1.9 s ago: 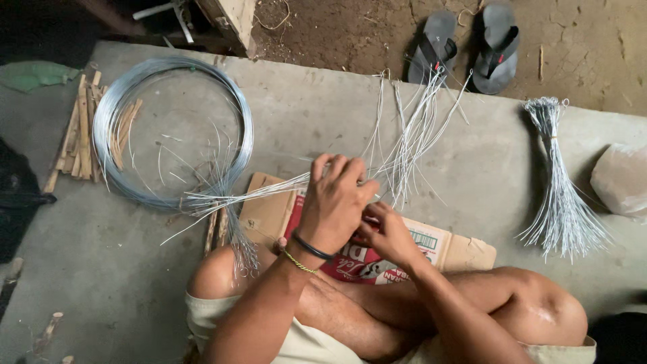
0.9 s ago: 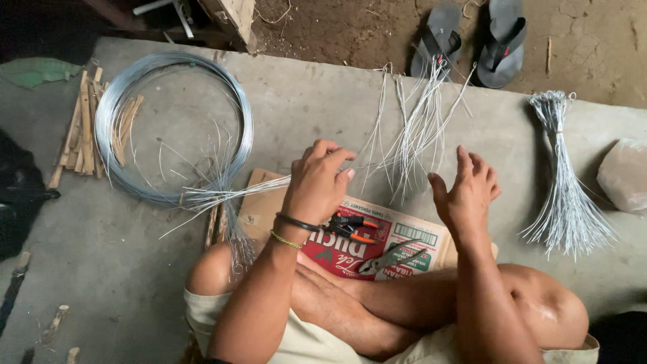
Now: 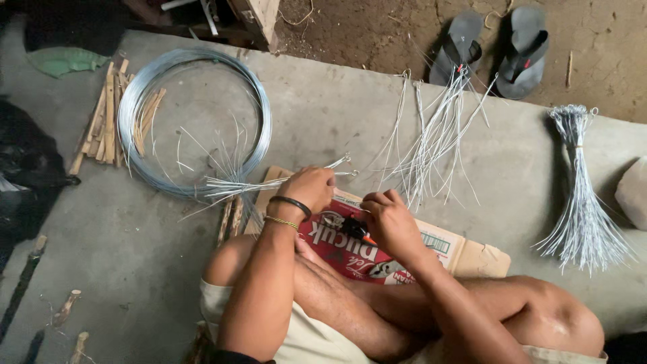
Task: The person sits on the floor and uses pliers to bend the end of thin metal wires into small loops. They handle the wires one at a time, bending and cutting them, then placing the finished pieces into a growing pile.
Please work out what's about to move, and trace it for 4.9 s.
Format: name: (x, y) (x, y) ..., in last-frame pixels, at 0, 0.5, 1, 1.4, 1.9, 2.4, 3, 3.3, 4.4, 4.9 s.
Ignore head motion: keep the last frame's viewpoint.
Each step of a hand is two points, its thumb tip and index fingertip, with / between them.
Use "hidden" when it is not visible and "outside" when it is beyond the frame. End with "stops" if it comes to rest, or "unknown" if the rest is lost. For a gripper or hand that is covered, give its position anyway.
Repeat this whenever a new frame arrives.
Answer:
thin silver wire with looped end: (349, 203) (441, 181) (429, 185) (324, 112) (348, 130) (455, 181) (456, 194) (457, 199) (443, 197) (452, 194)
left hand: (333, 188)/(329, 185) (319, 172)/(315, 157) (414, 184)/(426, 173) (332, 123)/(340, 110) (352, 134)/(352, 110) (434, 194)/(440, 165) (447, 216)/(454, 182) (446, 221)/(451, 193) (440, 204)/(431, 200) (445, 223)/(447, 198)
right hand: (365, 217)/(364, 209) (490, 194)/(489, 190) (440, 212)/(448, 188) (392, 176)/(393, 157) (476, 169)/(486, 153) (477, 205)/(482, 195) (469, 207)/(472, 198) (469, 209)/(471, 201) (447, 212)/(451, 208) (457, 205)/(460, 201)

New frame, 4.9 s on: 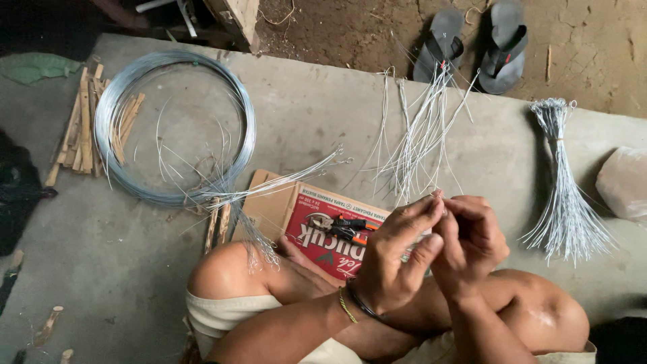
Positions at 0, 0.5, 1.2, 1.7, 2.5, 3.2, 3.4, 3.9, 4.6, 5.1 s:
thin silver wire with looped end: (440, 197) (419, 211) (417, 219) (416, 209) (411, 209) (421, 235) (414, 224) (414, 208) (405, 205) (408, 197)
left hand: (434, 227)/(435, 203) (414, 206)/(408, 200) (424, 228)/(422, 215) (408, 214)/(411, 210) (415, 220)/(410, 215) (424, 242)/(419, 227) (424, 232)/(409, 224) (407, 218)/(404, 211) (410, 206)/(402, 205) (401, 198)/(400, 200)
right hand: (445, 207)/(448, 203) (421, 215)/(426, 215) (429, 229)/(434, 229) (425, 214)/(429, 215) (421, 221)/(423, 222) (433, 237)/(433, 233) (428, 228)/(431, 230) (422, 214)/(427, 216) (414, 215)/(418, 216) (414, 199)/(419, 199)

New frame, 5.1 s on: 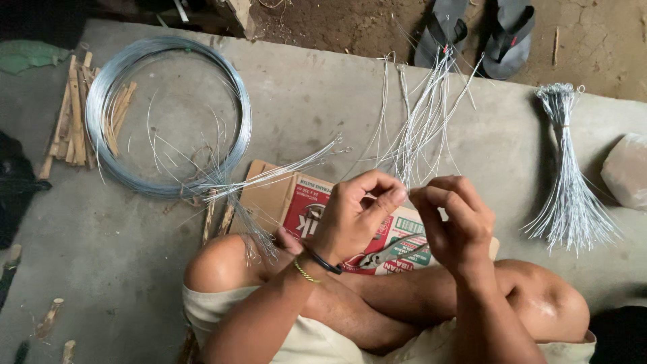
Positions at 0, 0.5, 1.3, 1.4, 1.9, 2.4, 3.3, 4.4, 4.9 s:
gray metal pliers: (392, 255) (388, 244) (383, 234) (395, 216) (400, 197) (400, 193) (407, 199) (404, 205) (406, 198)
thin silver wire with looped end: (407, 190) (427, 96) (436, 118) (443, 126) (447, 151) (444, 149) (403, 180) (417, 109) (397, 179)
left hand: (400, 192)/(400, 193) (353, 154)/(353, 156) (364, 162)/(361, 164) (372, 166)/(369, 167) (382, 176)/(380, 178) (387, 178)/(384, 180) (392, 196)/(393, 204) (394, 190)/(393, 198) (394, 191)/(389, 196)
right hand: (414, 193)/(419, 192) (373, 255)/(368, 235) (390, 235)/(380, 232) (390, 218)/(382, 210) (392, 202)/(393, 193) (396, 199)/(402, 187) (399, 198)/(400, 185) (396, 209)/(397, 200) (401, 202)/(406, 196)

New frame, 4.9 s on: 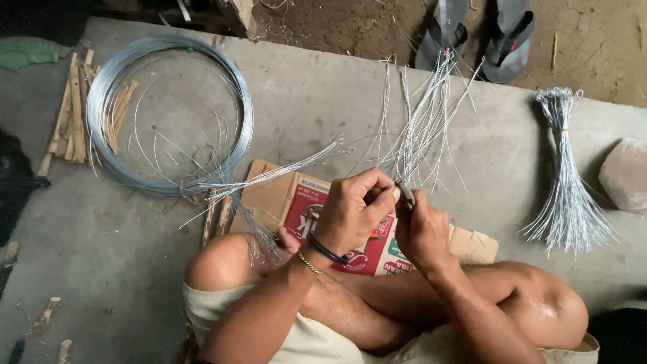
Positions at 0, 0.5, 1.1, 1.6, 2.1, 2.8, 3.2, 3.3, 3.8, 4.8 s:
thin silver wire with looped end: (397, 180) (406, 133) (397, 186) (510, 119) (460, 156) (481, 153) (462, 156) (456, 157) (396, 176) (434, 145)
left hand: (395, 191)/(390, 197) (393, 194)/(395, 205) (395, 196)/(393, 204) (390, 192)/(385, 191) (386, 191)/(394, 205) (391, 190)/(398, 208) (391, 190)/(387, 201) (392, 190)/(384, 197) (393, 189)/(391, 196) (390, 189)/(386, 189)

